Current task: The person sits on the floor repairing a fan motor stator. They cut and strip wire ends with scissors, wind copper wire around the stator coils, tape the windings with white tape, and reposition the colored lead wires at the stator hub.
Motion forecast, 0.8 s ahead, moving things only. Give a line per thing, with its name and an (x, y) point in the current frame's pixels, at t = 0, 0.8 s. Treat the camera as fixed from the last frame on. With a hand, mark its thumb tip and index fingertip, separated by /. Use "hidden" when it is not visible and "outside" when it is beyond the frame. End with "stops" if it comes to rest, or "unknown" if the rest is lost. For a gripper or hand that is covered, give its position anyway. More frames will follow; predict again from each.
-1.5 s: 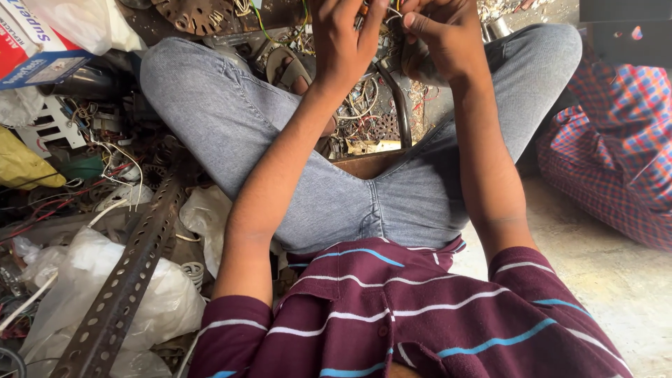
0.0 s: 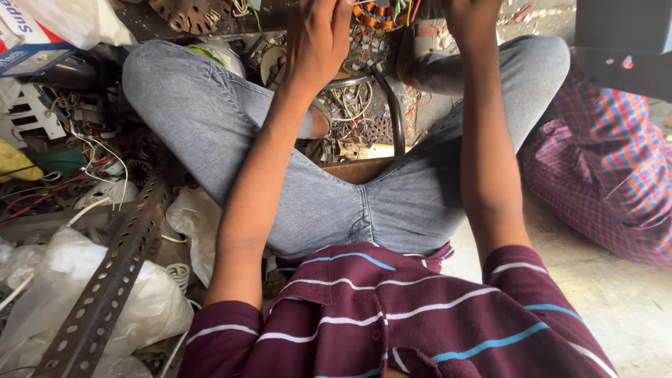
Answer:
left hand: (350, 1)/outside (393, 21)/(396, 3)

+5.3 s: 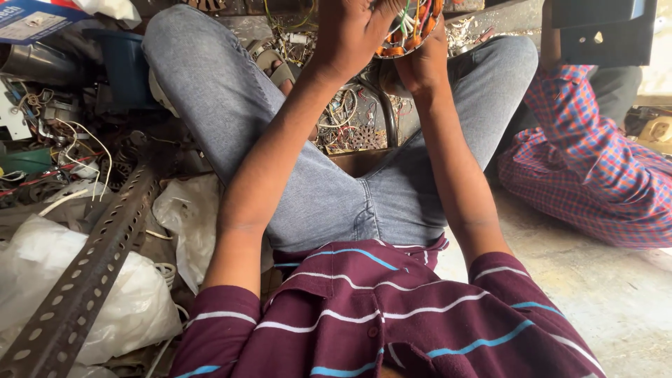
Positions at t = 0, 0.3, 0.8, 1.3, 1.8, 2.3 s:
fan motor stator with copper coils and colored leads: (404, 21) (404, 22) (403, 8) outside outside outside
right hand: (411, 16)/outside (404, 19)/(405, 3) (426, 18)/outside (417, 28)/(421, 11) (402, 25)/(406, 8) (407, 22)/(412, 1)

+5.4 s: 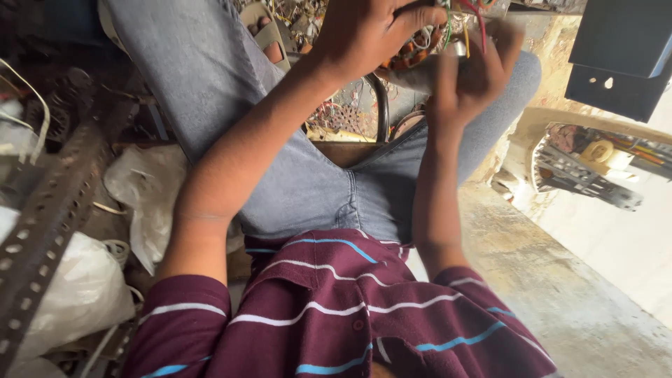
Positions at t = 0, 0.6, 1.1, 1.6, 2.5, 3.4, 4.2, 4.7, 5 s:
fan motor stator with copper coils and colored leads: hidden (479, 25) outside outside (598, 16) stops
small white piece of insulation tape: hidden hidden hidden hidden hidden hidden (365, 7) (378, 48) (386, 68)
right hand: (435, 50)/(446, 42) (418, 46)/(393, 41) (409, 50)/(398, 48) (417, 48)/(411, 46) (424, 56)/(422, 53) (329, 50)/(327, 18) (322, 15)/outside (385, 48)/(383, 41) (393, 64)/(396, 59)

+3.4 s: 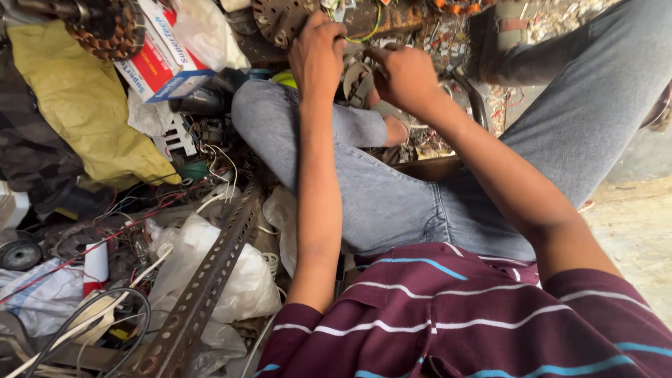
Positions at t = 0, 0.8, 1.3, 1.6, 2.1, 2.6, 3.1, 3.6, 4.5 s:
small white piece of insulation tape: hidden (396, 28) (406, 58) (419, 71) (413, 75) (419, 69) (419, 74) (413, 70) (415, 65)
left hand: (346, 43)/(342, 30) (338, 24)/outside (394, 53)/(395, 47) (416, 75)/(415, 70) (410, 79)/(406, 70) (416, 73)/(414, 75) (413, 75)/(410, 78) (410, 73)/(404, 75) (408, 66)/(407, 72)
right hand: (377, 75)/(367, 51) (362, 51)/(356, 40) (411, 55)/(408, 50) (423, 65)/(425, 60) (420, 74)/(424, 73) (423, 69)/(429, 67) (421, 71)/(431, 72) (422, 65)/(429, 67) (420, 63)/(420, 58)

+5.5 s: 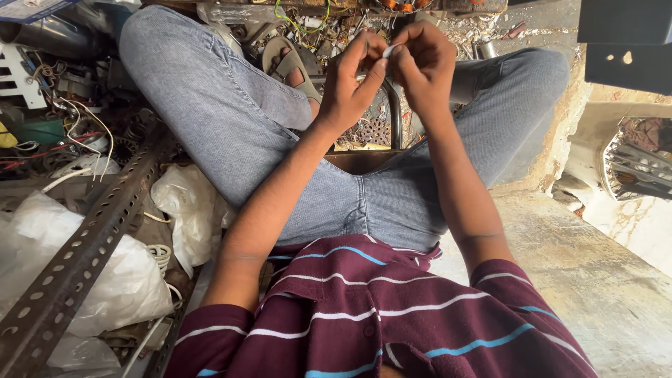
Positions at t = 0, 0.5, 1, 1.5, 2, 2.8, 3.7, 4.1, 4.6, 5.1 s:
orange-handled scissors: outside outside outside outside outside (399, 106) stops
small white piece of insulation tape: (388, 51) (387, 56) (391, 67) (373, 45) (370, 26) (389, 50) (388, 52) stops
left hand: (382, 61)/(383, 56) (380, 60)/(381, 57) (379, 68)/(377, 66) (371, 47)/(369, 51) (363, 34)/(367, 28) (384, 56)/(386, 45) (382, 57)/(385, 50) (380, 56)/(385, 49) (376, 57)/(378, 48) (380, 60)/(382, 56)
right hand: (396, 49)/(397, 49) (394, 53)/(399, 54) (395, 63)/(400, 67) outside outside (397, 128)/(390, 97) (395, 130)/(389, 102) (395, 127)/(391, 105) stops

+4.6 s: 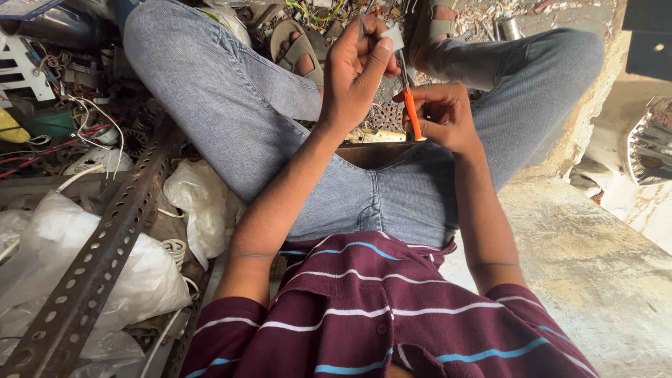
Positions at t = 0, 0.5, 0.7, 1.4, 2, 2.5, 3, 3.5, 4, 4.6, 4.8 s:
orange-handled scissors: (410, 103) (411, 103) (411, 101) (411, 103) (418, 104) (421, 106) (422, 107) (429, 115) (414, 105) stops
small white piece of insulation tape: (392, 39) (395, 42) (396, 42) (399, 42) (402, 50) (405, 55) (403, 58) (406, 67) (401, 56) stops
left hand: (388, 45)/(389, 35) (392, 48)/(394, 43) (391, 48)/(393, 44) (391, 44)/(398, 47) (401, 55)/(411, 55) (401, 58)/(412, 64) (401, 60)/(411, 69) (400, 66)/(409, 80) (401, 61)/(410, 64) (399, 59)/(407, 59) (398, 58)/(407, 58)
right hand: (408, 125)/(399, 98) (409, 125)/(400, 100) (408, 124)/(400, 99) (406, 125)/(401, 103) (414, 127)/(406, 102) (421, 132)/(408, 104) (423, 136)/(410, 108) (441, 144)/(418, 120) (413, 128)/(405, 105) (409, 124)/(402, 98) (409, 124)/(402, 98)

